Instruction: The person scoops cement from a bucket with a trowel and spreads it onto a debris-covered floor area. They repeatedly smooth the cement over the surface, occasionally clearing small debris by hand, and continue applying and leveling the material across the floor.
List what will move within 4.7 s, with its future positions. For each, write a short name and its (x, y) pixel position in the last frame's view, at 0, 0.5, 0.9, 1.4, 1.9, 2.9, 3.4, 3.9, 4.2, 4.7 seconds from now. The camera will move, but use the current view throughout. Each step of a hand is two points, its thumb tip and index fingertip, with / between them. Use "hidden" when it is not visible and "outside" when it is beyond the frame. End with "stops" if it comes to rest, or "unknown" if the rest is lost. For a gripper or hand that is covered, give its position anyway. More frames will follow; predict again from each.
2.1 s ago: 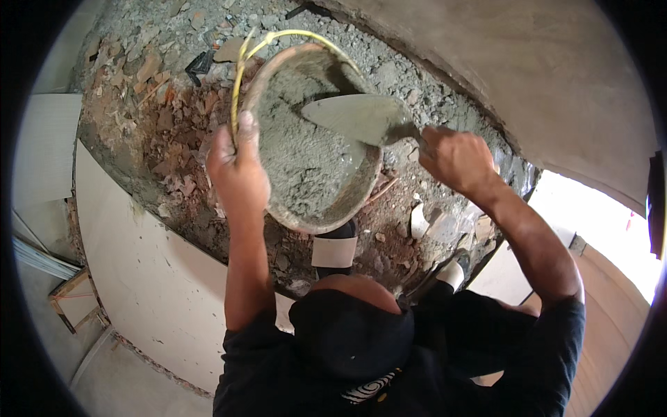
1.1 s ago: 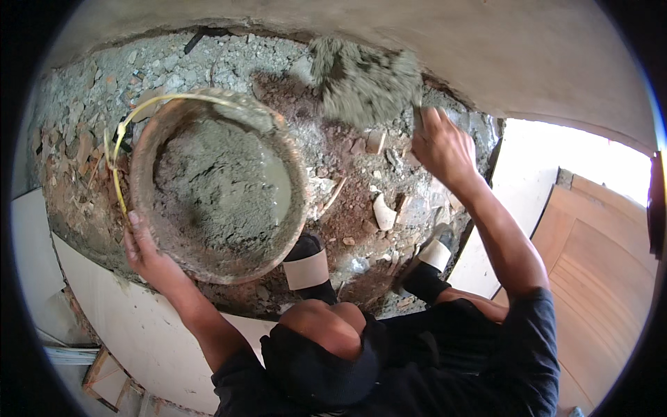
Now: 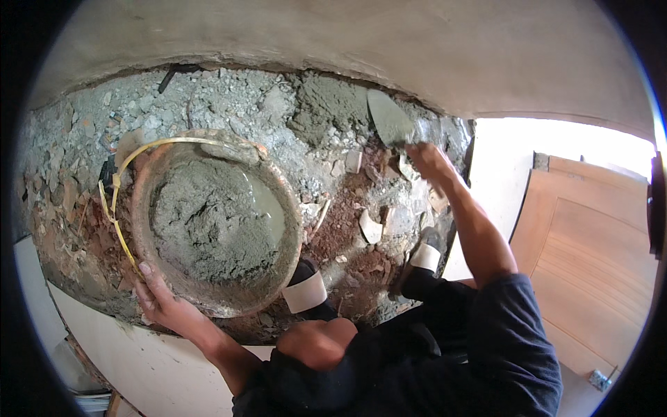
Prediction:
metal trowel with wooden handle: (393, 122) (322, 116) (279, 154) (240, 246) (350, 235) (467, 160) (468, 134) (468, 154) (451, 153) (452, 162)
cement bucket with yellow handle: (216, 222) (217, 223) (222, 221) (219, 218) (219, 216) (197, 223) (193, 224) (188, 226) (193, 219) (200, 220)
left hand: (138, 266)/(144, 258) (139, 267)/(143, 256) (155, 255)/(161, 256) (139, 252)/(140, 241) (131, 250)/(125, 238) (113, 262)/(108, 243) unknown
right hand: (407, 144)/(411, 159) (329, 152)/(330, 159) (344, 185)/(345, 174) (272, 267)/(273, 258) (394, 257)/(390, 250) (472, 178)/(467, 191) (473, 151)/(466, 162) (463, 166)/(452, 177) (456, 170)/(450, 182) (452, 185)/(442, 196)

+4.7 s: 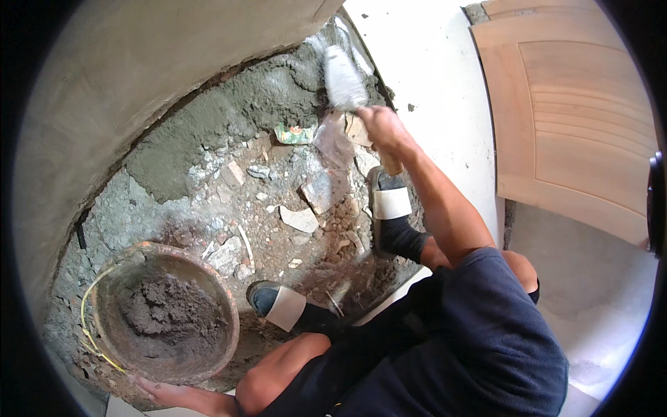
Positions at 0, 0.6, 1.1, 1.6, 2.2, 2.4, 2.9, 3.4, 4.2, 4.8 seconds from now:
metal trowel with wooden handle: (346, 85) (163, 230) (221, 311) (210, 124) (254, 115) (235, 120) (285, 96) (180, 165) (213, 314) (120, 158)
cement bucket with yellow handle: (166, 314) (155, 315) (159, 316) (162, 315) (165, 312) (166, 311) (166, 312) (165, 316) (153, 332) (157, 331)
left hand: (134, 379)/(129, 372) (125, 355)/(135, 347) (131, 359)/(141, 351) (133, 367)/(139, 357) (135, 369)/(140, 360) (135, 369)/(139, 359) (135, 372)/(137, 362) (136, 371)/(141, 361) (134, 361)/(146, 353) (141, 379)/(152, 371)
right hand: (362, 111)/(364, 127) (213, 216)/(216, 201) (253, 304)/(256, 287) (262, 159)/(274, 142) (279, 133)/(295, 140) (271, 132)/(290, 137) (295, 126)/(298, 126) (191, 188)/(208, 197) (236, 311)/(239, 292) (162, 175)/(173, 150)

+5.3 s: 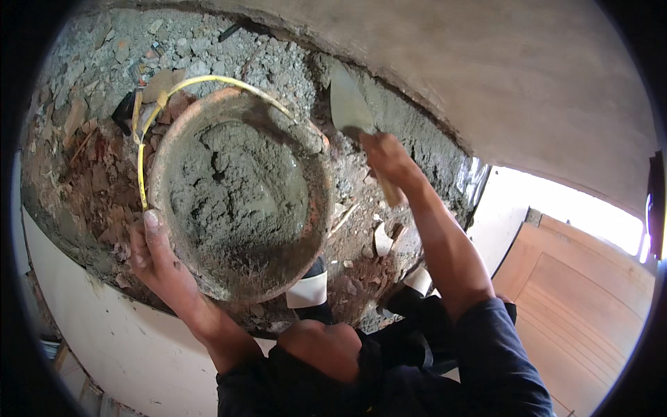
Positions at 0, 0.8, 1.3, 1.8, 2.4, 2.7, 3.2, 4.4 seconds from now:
metal trowel with wooden handle: (351, 107) (282, 197) (347, 196) (345, 102) (389, 121) (387, 125) (415, 144) (293, 148)
cement bucket with yellow handle: (241, 195) (271, 196) (252, 197) (254, 194) (247, 194) (244, 195) (231, 191) (264, 199)
left hand: (143, 213)/(163, 225) (193, 188)/(205, 203) (150, 200)/(167, 211) (152, 203)/(171, 211) (140, 205)/(146, 197) (140, 207)/(143, 199) (127, 200)/(122, 191) (175, 199)/(176, 193)
right hand: (358, 137)/(363, 154) (318, 211)/(328, 200) (386, 234)/(386, 225) (368, 150)/(378, 151) (393, 147)/(399, 160) (398, 158)/(402, 171) (422, 173)/(420, 182) (335, 193)/(339, 186)

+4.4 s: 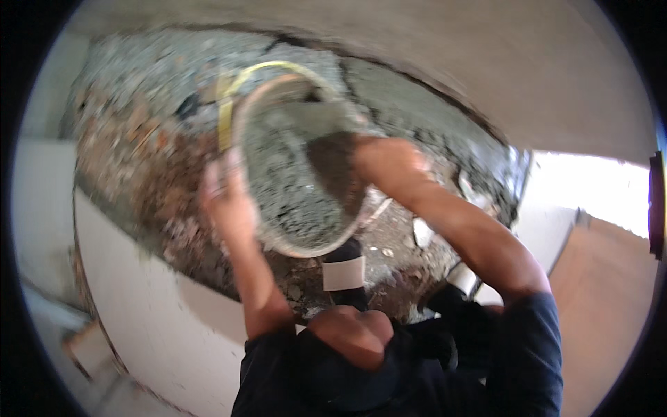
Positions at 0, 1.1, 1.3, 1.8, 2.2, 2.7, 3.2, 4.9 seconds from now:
metal trowel with wooden handle: (328, 130) (518, 226) (540, 197) (534, 163) (529, 162) (516, 159) (519, 149) (510, 189)
cement bucket with yellow handle: (300, 165) (233, 167) (219, 165) (208, 168) (209, 170) (212, 166) (243, 166) (226, 164)
left hand: (227, 154)/(228, 159) (175, 149)/(161, 152) (169, 147)/(151, 151) (147, 157)/(133, 162) (144, 158)/(136, 166) (154, 152)/(139, 162) (179, 152)/(160, 166) (166, 145)/(143, 169)
right hand: (366, 168)/(370, 164) (519, 261)/(517, 259) (529, 223)/(528, 226) (535, 187)/(531, 192) (532, 181)/(527, 185) (517, 181)/(511, 179) (516, 167)/(512, 169) (519, 207)/(515, 214)

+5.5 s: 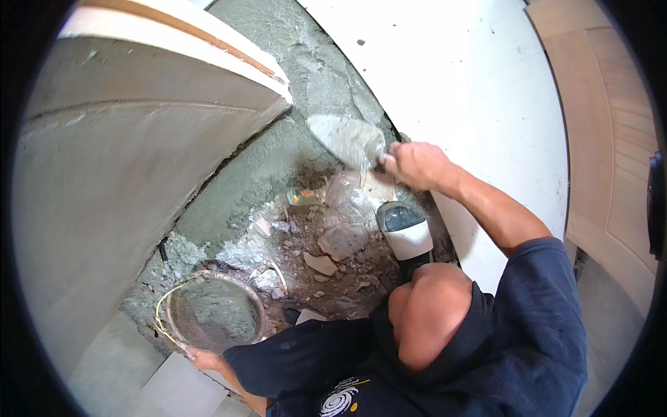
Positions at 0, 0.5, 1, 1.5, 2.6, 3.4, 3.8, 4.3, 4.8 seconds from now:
metal trowel with wooden handle: (353, 142) (255, 225) (239, 301) (290, 265) (323, 60) (316, 45) (332, 76) (305, 43) (332, 66)
cement bucket with yellow handle: (216, 313) (219, 300) (212, 305) (216, 312) (215, 324) hidden hidden hidden hidden
left hand: (183, 346)/(186, 348) (186, 326)/(190, 326) (182, 321)/(192, 321) (188, 349)/(193, 348) (209, 344)/(202, 356) unknown
right hand: (385, 156)/(400, 161) (295, 223)/(305, 205) (259, 291)/(261, 283) (331, 268)/(340, 241) (329, 82)/(339, 92) (330, 59)/(334, 79) (346, 99)/(354, 122) (325, 42)/(351, 55) (362, 69)/(385, 82)

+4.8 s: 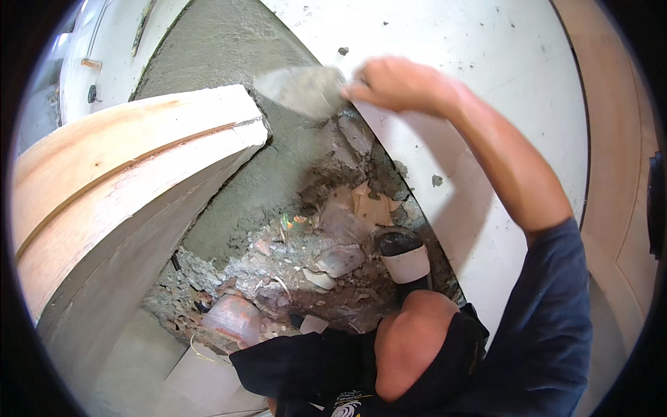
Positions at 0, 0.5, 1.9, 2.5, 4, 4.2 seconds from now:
metal trowel with wooden handle: (307, 91) (332, 125) (341, 161) (331, 160) (314, 189) (338, 180)
right hand: (344, 92)/(375, 101) (358, 115)/(386, 106) (374, 165)/(397, 167) (359, 167)/(385, 163) (333, 218)/(357, 217) (352, 214)/(364, 216)

